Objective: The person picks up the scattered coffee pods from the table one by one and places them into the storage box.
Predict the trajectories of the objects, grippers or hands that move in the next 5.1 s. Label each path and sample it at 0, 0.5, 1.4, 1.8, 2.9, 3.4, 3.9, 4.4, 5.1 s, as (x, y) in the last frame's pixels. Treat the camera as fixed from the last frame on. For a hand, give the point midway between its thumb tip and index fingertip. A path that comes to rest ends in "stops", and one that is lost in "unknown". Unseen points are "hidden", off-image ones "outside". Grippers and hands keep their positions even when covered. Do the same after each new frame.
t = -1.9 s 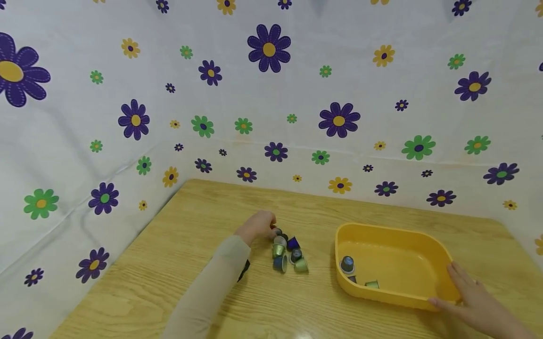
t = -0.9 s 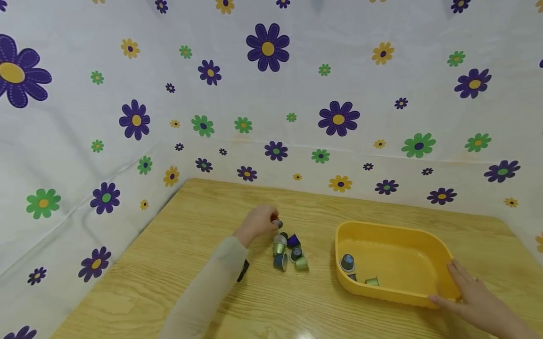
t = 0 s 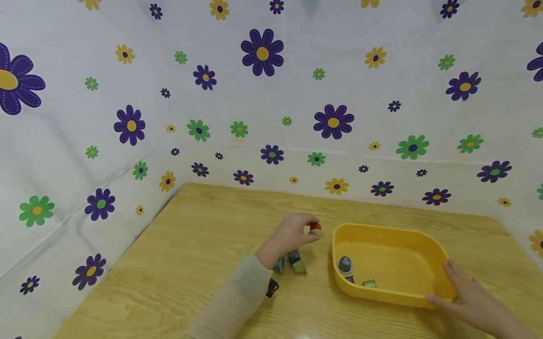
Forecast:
red coffee pod: (316, 229) (352, 244) (368, 267) (361, 267) stops
left hand: (309, 227) (341, 242) (356, 250) (348, 248) (306, 243) (281, 246) (277, 252) (277, 257) (275, 262)

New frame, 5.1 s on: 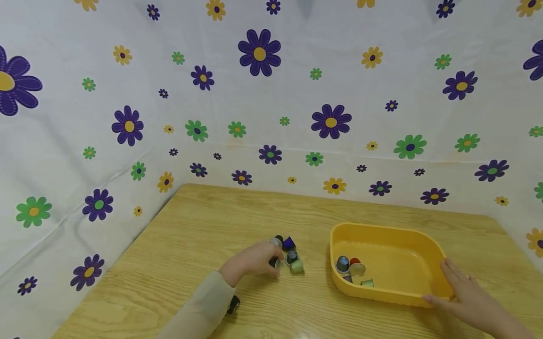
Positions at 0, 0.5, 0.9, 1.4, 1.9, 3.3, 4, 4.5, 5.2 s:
blue coffee pod with silver lid: (276, 264) (276, 259) (280, 248) (299, 249) (329, 253) (388, 268) (388, 275) (382, 283) (382, 283)
left hand: (273, 261) (274, 255) (278, 245) (297, 245) (323, 249) (379, 262) (381, 269) (381, 271) (359, 257)

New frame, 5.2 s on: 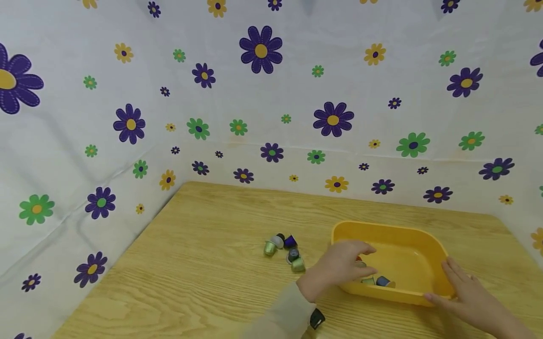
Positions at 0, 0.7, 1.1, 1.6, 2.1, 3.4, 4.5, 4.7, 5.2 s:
light green coffee pod: (270, 249) (270, 249) (271, 248) (272, 247) (271, 249) (275, 247) (338, 240) (346, 239) (345, 243)
left hand: (361, 256) (310, 247) (280, 241) (267, 244) (265, 246) (272, 244) (331, 239) (338, 237) (337, 240)

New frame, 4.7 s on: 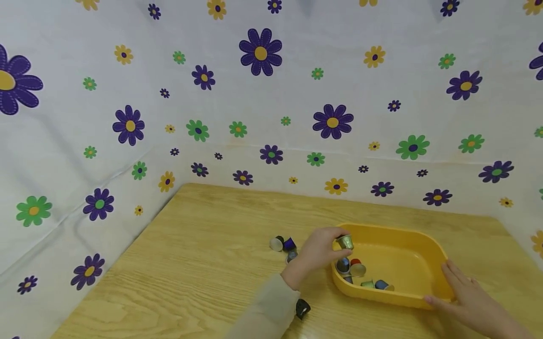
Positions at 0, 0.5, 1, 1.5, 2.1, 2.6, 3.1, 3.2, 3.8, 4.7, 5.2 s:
black coffee pod: (277, 243) (277, 243) (277, 243) (277, 243) (277, 243) hidden hidden hidden (279, 240) (276, 257) (275, 257)
left hand: (337, 240) (337, 243) (336, 244) (333, 242) (327, 233) (302, 228) (281, 226) (280, 226) (277, 237) (271, 256) (270, 255)

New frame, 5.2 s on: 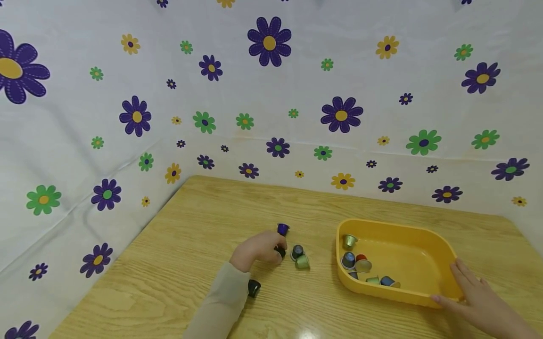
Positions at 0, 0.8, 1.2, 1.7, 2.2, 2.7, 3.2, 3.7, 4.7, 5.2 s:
black coffee pod: (280, 251) (282, 243) (284, 239) (298, 238) (322, 239) (351, 239) (376, 248) (390, 252) (392, 269) (392, 269)
left hand: (275, 249) (277, 241) (278, 237) (291, 236) (315, 239) (341, 239) (365, 246) (378, 249) (343, 234) (311, 229)

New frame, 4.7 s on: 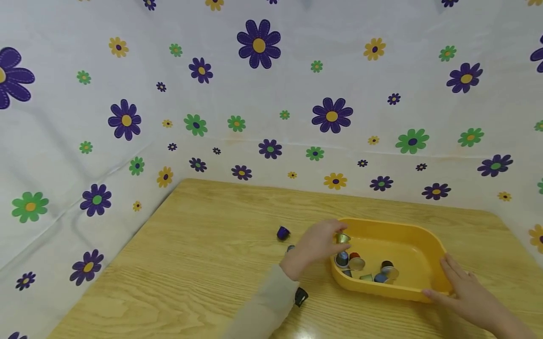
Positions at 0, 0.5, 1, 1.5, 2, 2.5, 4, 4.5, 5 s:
dark gray-blue coffee pod: (290, 249) (290, 249) (290, 249) (290, 249) (292, 251) (291, 253) (297, 227) (303, 224) (319, 228)
left hand: (335, 233) (304, 229) (295, 230) (292, 237) (288, 244) (285, 247) (286, 224) (293, 223) (307, 227)

